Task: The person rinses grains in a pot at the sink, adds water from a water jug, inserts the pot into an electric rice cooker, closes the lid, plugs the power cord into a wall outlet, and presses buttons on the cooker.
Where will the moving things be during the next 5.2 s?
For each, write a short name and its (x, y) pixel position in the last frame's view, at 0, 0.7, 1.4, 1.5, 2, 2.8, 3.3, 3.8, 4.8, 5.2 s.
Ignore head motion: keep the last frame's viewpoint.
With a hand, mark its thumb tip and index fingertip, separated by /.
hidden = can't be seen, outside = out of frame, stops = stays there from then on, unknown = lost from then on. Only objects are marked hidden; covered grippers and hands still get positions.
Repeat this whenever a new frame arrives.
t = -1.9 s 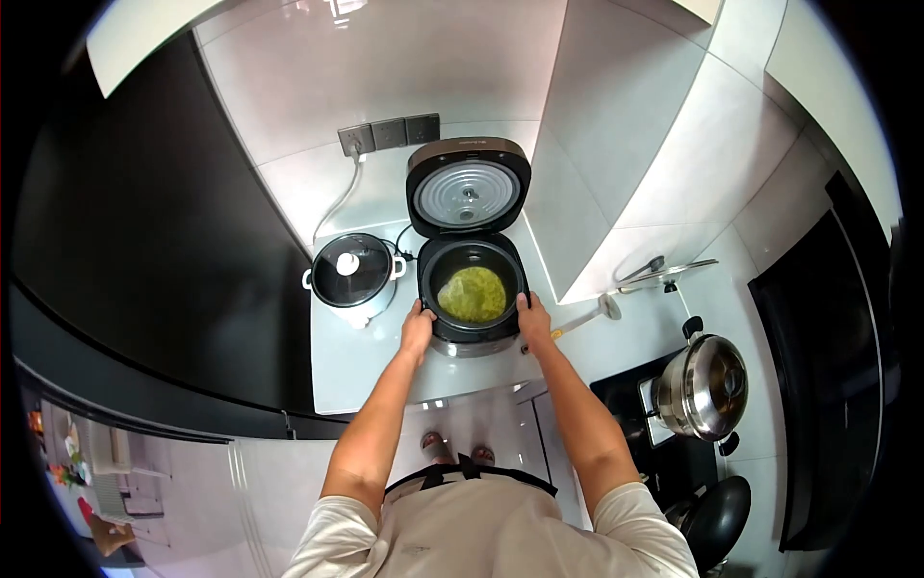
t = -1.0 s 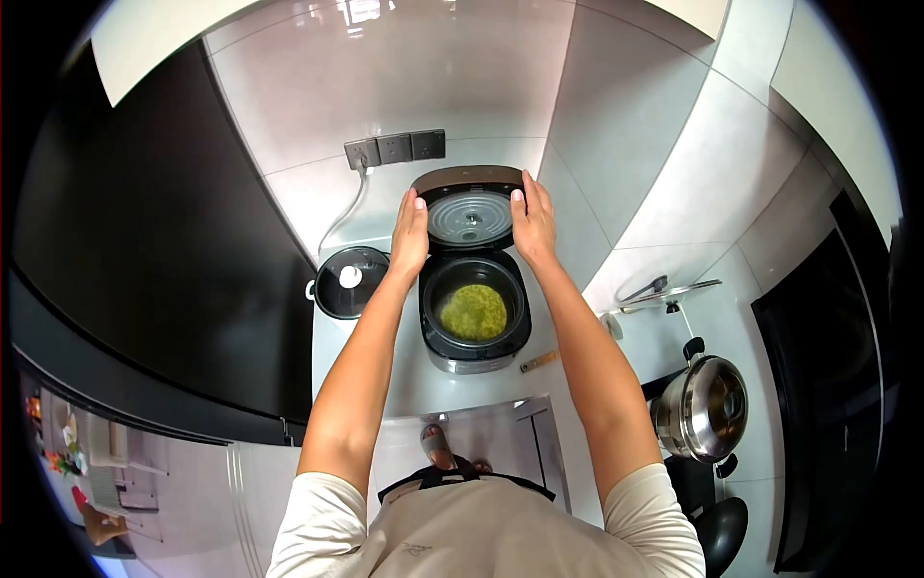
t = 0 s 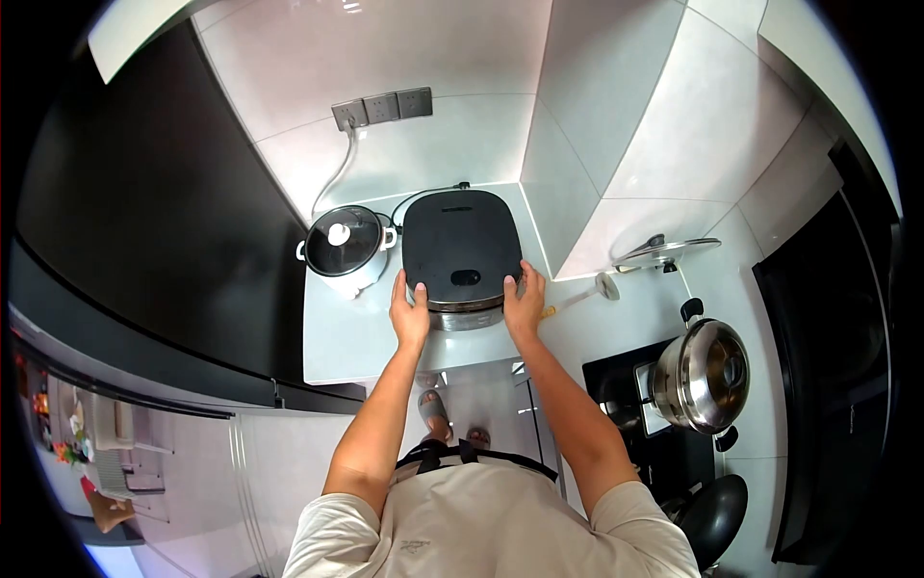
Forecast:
brown rice cooker with dark hinged lid: (462, 260) (462, 260) (476, 258) stops
small white electric pot with glass lid: (346, 249) (346, 249) (346, 249) (346, 249) (346, 249) (346, 248) (347, 292) (474, 389) (620, 431) (618, 432)
left hand: (420, 285)/(403, 270) (413, 278)/(399, 272) (433, 272)/(419, 261) (437, 273)/(423, 262) (374, 273)/(364, 269) (294, 247)/(304, 246) (284, 298)/(293, 300) (396, 371)/(412, 370) (606, 389)/(603, 387) (598, 396)/(594, 391)
right hand: (510, 278)/(522, 263) (510, 274)/(529, 262) (527, 261)/(532, 254) (530, 259)/(533, 252) (439, 260)/(439, 240) (367, 249)/(391, 236) (370, 307)/(395, 286) (495, 430)/(532, 417) (623, 472)/(646, 475) (627, 480)/(656, 487)

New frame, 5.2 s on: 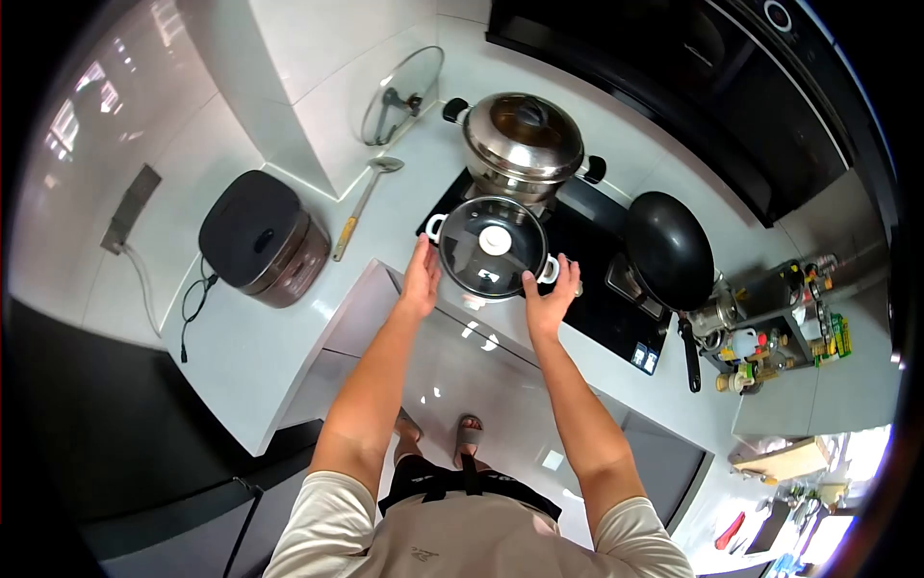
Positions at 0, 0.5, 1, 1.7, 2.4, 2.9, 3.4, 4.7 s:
black rice cooker power cord with plug: (202, 267) (202, 267) (202, 267) (202, 267) (211, 272) (207, 290) (207, 278) (175, 240)
left hand: (423, 236)/(429, 240) (261, 310)/(277, 297) (190, 349)/(201, 338) (191, 307)/(200, 297) (193, 318)/(198, 313) (202, 312)/(207, 307) (194, 313)/(198, 305) (146, 231)/(146, 227)
right hand: (530, 276)/(564, 257) (307, 326)/(298, 302) (218, 327)/(206, 319) (212, 290)/(212, 274) (219, 311)/(221, 300) (218, 317)/(223, 319) (192, 293)/(193, 293) (132, 224)/(143, 218)

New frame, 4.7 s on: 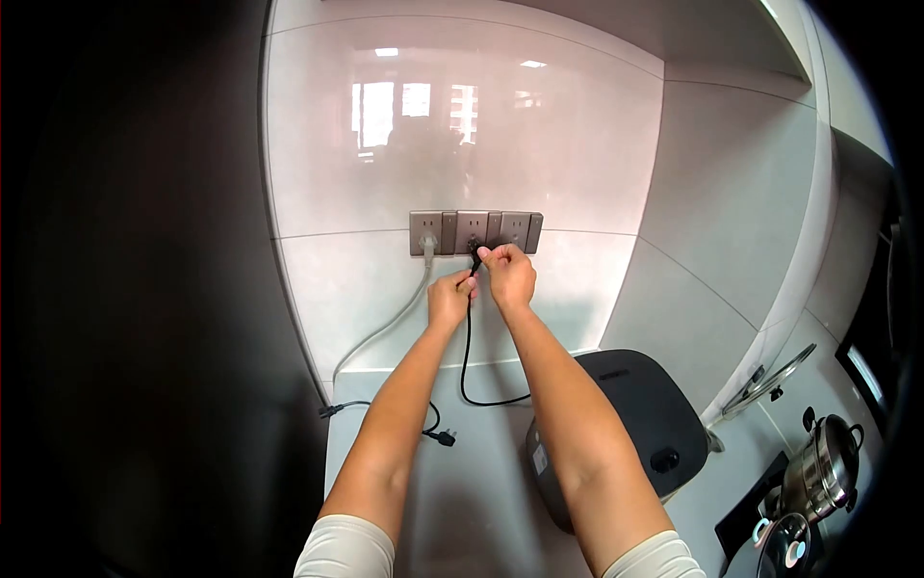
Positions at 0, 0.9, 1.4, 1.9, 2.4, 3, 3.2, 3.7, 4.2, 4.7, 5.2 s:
black rice cooker power cord with plug: (469, 325) (468, 298) (456, 323) stops
left hand: (472, 279)/(473, 275) (466, 294)/(459, 282) (527, 439)/(520, 426) (604, 538)/(572, 510) (596, 542)/(572, 517) (588, 537)/(564, 511) (587, 540)/(562, 514) (600, 538)/(564, 512) stops
right hand: (481, 251)/(495, 263) (477, 250)/(489, 257) (483, 372)/(492, 375) (666, 520)/(679, 502) (653, 510)/(681, 472) (648, 521)/(682, 481) stops

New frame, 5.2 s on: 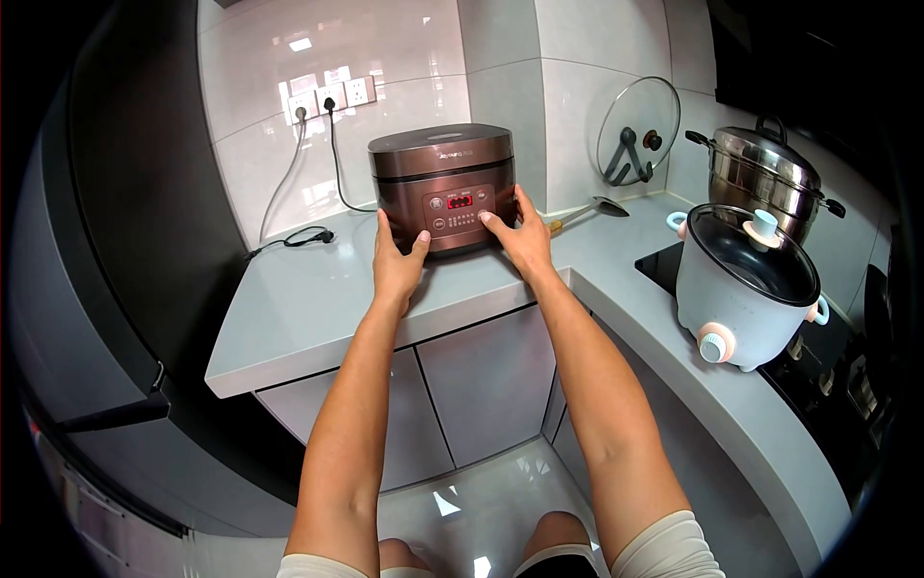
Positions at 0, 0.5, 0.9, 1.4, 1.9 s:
right hand: (485, 217)/(521, 188) (484, 196)/(517, 196) (488, 201)/(521, 195) (492, 198)/(522, 190) (577, 189)/(588, 164)

